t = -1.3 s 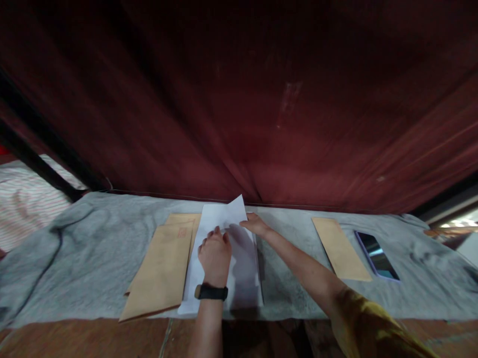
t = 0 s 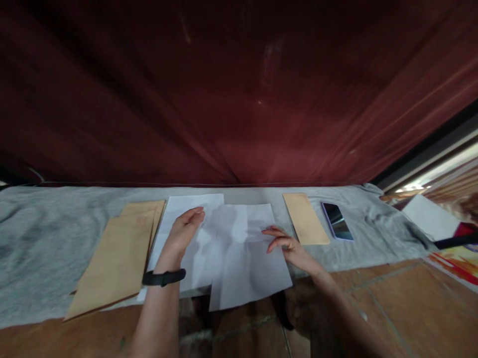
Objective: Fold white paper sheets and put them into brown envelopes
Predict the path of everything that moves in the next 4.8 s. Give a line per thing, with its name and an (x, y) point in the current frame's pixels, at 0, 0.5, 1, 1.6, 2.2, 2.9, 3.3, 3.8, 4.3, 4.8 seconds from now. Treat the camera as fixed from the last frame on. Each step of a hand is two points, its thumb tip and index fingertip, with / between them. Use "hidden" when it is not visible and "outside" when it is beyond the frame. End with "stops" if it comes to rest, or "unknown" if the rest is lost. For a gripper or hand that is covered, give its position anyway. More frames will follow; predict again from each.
white paper sheet: (246, 251) (248, 249) (250, 243) (251, 225) stops
left hand: (208, 212)/(205, 210) (247, 236)/(253, 223) (244, 243)/(246, 238) (230, 259)/(233, 248) (227, 237)/(225, 238) (225, 236)/(227, 226) (237, 223)/(237, 213) (251, 227)/(250, 212) (250, 226)/(242, 213) (240, 228)/(228, 215)
right hand: (271, 252)/(268, 256) (282, 255)/(264, 239) (281, 249)/(268, 240) (279, 232)/(278, 239) (280, 233)/(282, 239) (267, 232)/(262, 224) (257, 227)/(249, 217) (251, 222)/(248, 213) (258, 226)/(259, 213) (267, 227)/(269, 214)

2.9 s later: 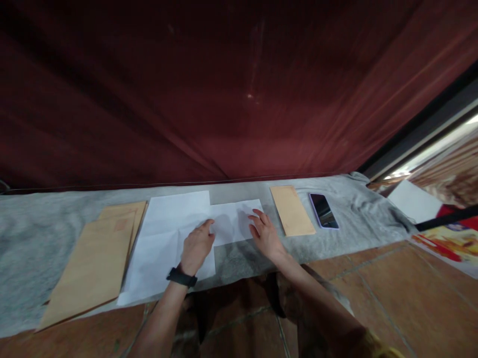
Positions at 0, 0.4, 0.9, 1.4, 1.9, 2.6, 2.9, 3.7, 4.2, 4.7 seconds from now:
white paper sheet: (237, 222) (238, 221) (239, 221) (238, 221) (237, 221) (238, 220) (237, 222) (238, 221) (238, 221) (237, 206)
left hand: (210, 234)/(213, 224) (220, 220)/(221, 210) (237, 222)/(236, 208) (236, 222)/(227, 209) (225, 224)/(213, 212) (221, 226)/(212, 212) (215, 227)/(207, 214) (210, 227)/(210, 224) (214, 227)/(210, 230) (212, 210)/(212, 207)
right hand: (252, 227)/(248, 219) (242, 222)/(234, 213) (236, 218)/(233, 209) (244, 221)/(245, 208) (253, 222)/(256, 208) (230, 235)/(230, 220) (243, 231)/(243, 217) (227, 249)/(227, 231) (227, 246)/(225, 230) (244, 219)/(240, 208)

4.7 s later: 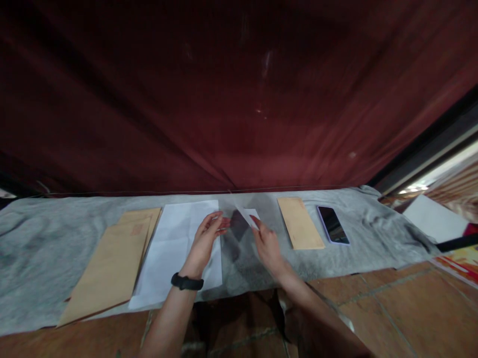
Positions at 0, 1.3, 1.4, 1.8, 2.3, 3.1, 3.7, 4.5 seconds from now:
white paper sheet: (246, 216) (253, 230) stops
left hand: (222, 218)/(222, 216) (234, 234)/(227, 216) (233, 234)/(227, 216) (231, 234)/(221, 217) (230, 230)/(230, 222) (252, 228)/(253, 218) (251, 232)/(252, 222) (255, 262)/(263, 254)
right hand: (252, 229)/(248, 218) (256, 239)/(247, 235) (255, 239)/(247, 233) (253, 243)/(247, 234) (253, 244)/(246, 235) (256, 253)/(247, 246) (264, 236)/(256, 236) (252, 230)/(244, 223)

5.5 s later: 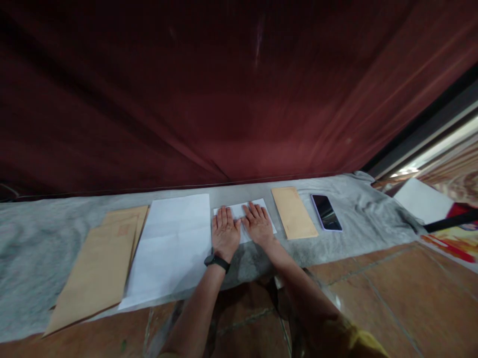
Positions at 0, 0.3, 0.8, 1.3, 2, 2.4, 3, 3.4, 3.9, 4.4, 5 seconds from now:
left hand: (239, 221)/(229, 210) (237, 221)/(226, 210) (246, 225)/(244, 209) (242, 227)/(238, 212) (234, 224)/(227, 211) (249, 226)/(247, 212) (236, 224)/(227, 212) (252, 234)/(252, 219) (250, 234)/(247, 218) (238, 230)/(235, 215) (232, 229)/(226, 215)
right hand: (244, 219)/(244, 207) (254, 218)/(258, 205) (247, 216)/(248, 204) (246, 222)/(246, 210) unknown

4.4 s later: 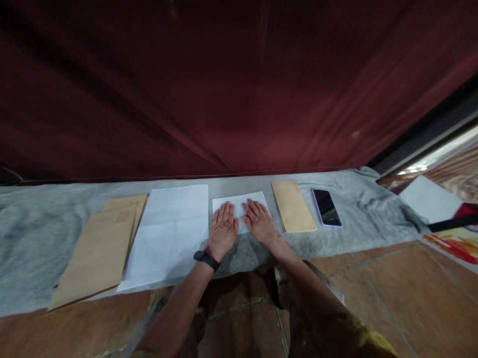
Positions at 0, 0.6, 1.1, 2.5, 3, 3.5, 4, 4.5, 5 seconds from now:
white paper sheet: (240, 213) (241, 213) (240, 212) (249, 187) (234, 222) (238, 219) stops
left hand: (235, 221)/(233, 207) (229, 221)/(224, 207) (229, 220)/(224, 206) (209, 203)/(205, 188) (227, 210)/(229, 208) (223, 218)/(225, 213) (220, 208)/(219, 211) (217, 220)/(215, 205) (219, 220)/(218, 206)
right hand: (244, 218)/(244, 206) (258, 213)/(264, 201) (264, 210)/(264, 209) (274, 203)/(267, 201) (244, 237)/(238, 241) (254, 224)/(250, 214) (257, 218)/(259, 202) (255, 217)/(257, 203) (258, 216)/(257, 208)

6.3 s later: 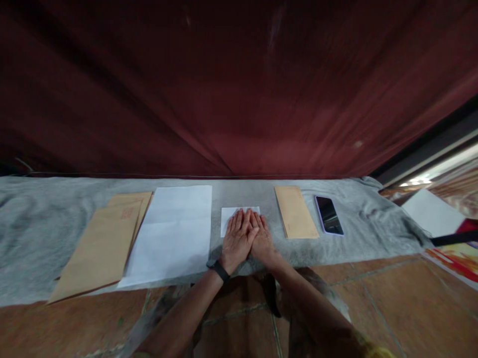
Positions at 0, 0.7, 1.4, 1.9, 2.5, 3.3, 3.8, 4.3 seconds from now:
left hand: (254, 229)/(249, 212) (242, 229)/(239, 214) (233, 232)/(235, 215) (236, 230)/(233, 215) (233, 231)/(236, 215) (244, 226)/(238, 211) (238, 223)/(236, 209) (240, 224)/(236, 209)
right hand: (248, 233)/(243, 216) (256, 225)/(257, 211) (238, 235)/(233, 220) (244, 229)/(244, 215) (250, 223)/(251, 210) (257, 220)/(257, 208) (241, 229)/(238, 216) (248, 227)/(248, 213)

